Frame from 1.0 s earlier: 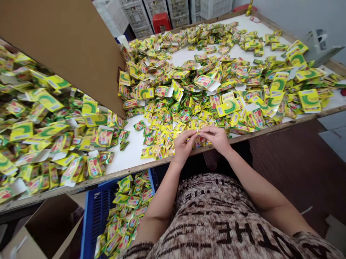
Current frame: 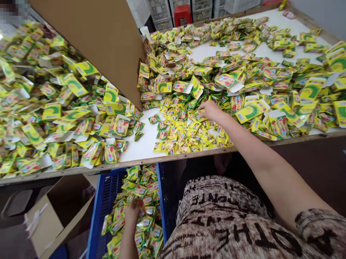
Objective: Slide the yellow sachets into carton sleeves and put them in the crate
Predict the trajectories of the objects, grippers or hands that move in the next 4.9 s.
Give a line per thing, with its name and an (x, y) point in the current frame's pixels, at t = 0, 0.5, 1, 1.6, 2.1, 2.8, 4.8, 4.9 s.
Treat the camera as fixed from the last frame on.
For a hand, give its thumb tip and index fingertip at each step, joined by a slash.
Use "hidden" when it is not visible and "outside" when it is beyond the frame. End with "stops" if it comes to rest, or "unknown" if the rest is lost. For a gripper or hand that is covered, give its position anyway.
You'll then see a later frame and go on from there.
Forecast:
yellow carton sleeve: (182, 87) (182, 87) (181, 87) (211, 131) (211, 131) (213, 136) hidden hidden
bunch of yellow sachets: hidden hidden (225, 124) (217, 126) hidden hidden hidden hidden
left hand: (142, 199)/(141, 202) (113, 162)/(104, 159) (181, 95)/(186, 84) (217, 134)/(211, 128) (218, 140)/(213, 133) (213, 135)/(213, 130) (181, 114)/(180, 110) (224, 105)/(225, 102)
right hand: (198, 117)/(197, 112) (199, 121)/(197, 117) (220, 127)/(221, 124) (219, 127)/(215, 126) (211, 136)/(214, 138) (217, 133)/(215, 131) (202, 113)/(196, 114) unknown

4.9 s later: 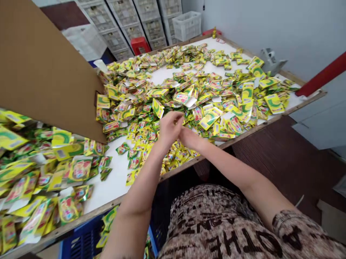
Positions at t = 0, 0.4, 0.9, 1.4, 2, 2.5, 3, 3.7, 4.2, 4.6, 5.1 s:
yellow carton sleeve: (210, 118) (211, 114) (182, 143) (181, 147) (182, 149) (184, 150) (186, 150) (181, 154) hidden hidden hidden
bunch of yellow sachets: hidden (222, 132) (187, 132) (182, 138) (181, 143) hidden hidden hidden hidden hidden hidden
bunch of yellow sachets: hidden hidden hidden hidden hidden hidden hidden hidden (178, 122) (176, 124) (189, 143)
left hand: (182, 121)/(183, 118) (207, 127)/(212, 116) (188, 144)/(186, 138) (187, 149)/(184, 144) (189, 151)/(184, 143) (183, 150)/(185, 145) (185, 147)/(185, 143) (183, 158)/(183, 149) unknown

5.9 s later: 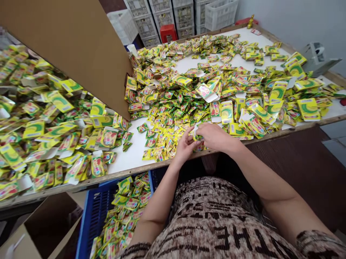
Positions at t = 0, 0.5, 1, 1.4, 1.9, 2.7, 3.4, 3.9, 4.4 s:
yellow carton sleeve: (195, 137) (196, 140) (196, 141) (198, 140) (192, 140) (200, 144) (151, 201) hidden hidden
bunch of yellow sachets: hidden hidden hidden hidden hidden hidden hidden (204, 121) (194, 126)
left hand: (201, 142)/(196, 128) (201, 146)/(200, 138) (199, 145)/(199, 138) (198, 143)/(199, 135) (192, 138)/(190, 134) (197, 149)/(200, 141) (156, 190)/(157, 186) unknown
right hand: (202, 138)/(198, 138) (203, 143)/(199, 143) (197, 142)/(194, 144) (201, 140)/(200, 138) (197, 137)/(195, 134) (202, 143)/(200, 141) (202, 136)/(190, 138) (200, 123)/(206, 120) (193, 131)/(194, 123)

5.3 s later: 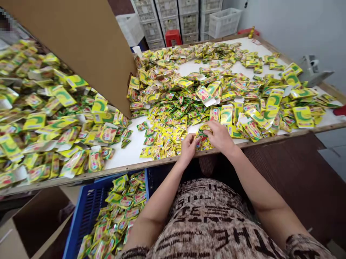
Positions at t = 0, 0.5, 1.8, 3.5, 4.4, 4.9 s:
yellow carton sleeve: (227, 114) (227, 114) (227, 114) (227, 114) (227, 114) (218, 119)
bunch of yellow sachets: (204, 129) (197, 134) hidden hidden hidden hidden
bunch of yellow sachets: hidden hidden hidden (205, 129) (231, 136) (229, 142)
left hand: (200, 138)/(200, 138) (201, 141)/(199, 136) (196, 143)/(197, 138) (127, 165)/(125, 161) (225, 119)/(222, 119) (213, 125)/(213, 118)
right hand: (206, 130)/(202, 127) (197, 134)/(195, 135) (199, 138)/(197, 136) (203, 134)/(208, 132) (227, 137)/(228, 137) (226, 142)/(227, 142)

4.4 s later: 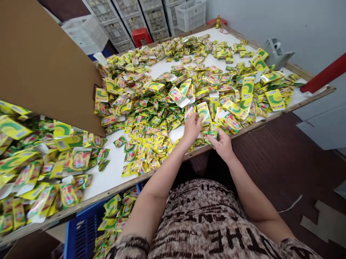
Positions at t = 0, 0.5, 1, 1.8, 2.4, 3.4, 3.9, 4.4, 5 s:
yellow carton sleeve: (204, 113) (197, 118) (182, 136) (177, 140) (183, 145) (181, 147) (129, 238) hidden hidden
yellow carton sleeve: (190, 112) (190, 112) (190, 112) (190, 112) (190, 112) (190, 112) (190, 112) (190, 112) (186, 126)
bunch of yellow sachets: (211, 135) (210, 141) (192, 122) (178, 134) hidden hidden hidden hidden hidden
left hand: (203, 118)/(201, 118) (193, 126)/(193, 119) (180, 137)/(180, 140) (184, 146)/(183, 141) (178, 145)/(181, 140) (179, 146)/(179, 140) (139, 228)/(136, 233) (113, 199)/(115, 197) (188, 132)/(182, 124)
right hand: (207, 137)/(209, 136) (207, 142)/(209, 141) (191, 125)/(192, 120) (177, 136)/(175, 135) (180, 144)/(180, 141) (193, 135)/(188, 135) (205, 118)/(203, 116) (191, 147)/(184, 145) (192, 148)/(190, 145)

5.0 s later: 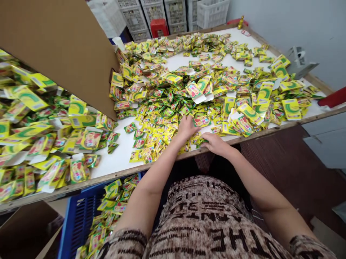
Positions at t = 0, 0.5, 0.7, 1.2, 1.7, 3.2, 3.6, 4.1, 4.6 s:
yellow carton sleeve: (201, 122) (199, 131) (200, 135) (196, 139) (189, 141) (191, 141) (190, 142) (187, 138) (185, 137)
bunch of yellow sachets: (201, 140) (216, 123) (206, 122) (196, 132) (190, 134) hidden hidden hidden hidden
left hand: (200, 129)/(195, 120) (198, 129)/(193, 121) (201, 132)/(196, 125) (198, 137)/(199, 132) (194, 139)/(194, 133) (189, 138)/(189, 133) (194, 142)/(193, 138) (190, 137)/(192, 133) (188, 137)/(191, 133)
right hand: (202, 144)/(201, 141) (211, 124)/(213, 119) (206, 125)/(206, 120) (200, 134)/(196, 133) (196, 134)/(188, 134) (193, 136)/(192, 134) (196, 139)/(195, 137) (191, 135)/(194, 134) (191, 134)/(193, 135)

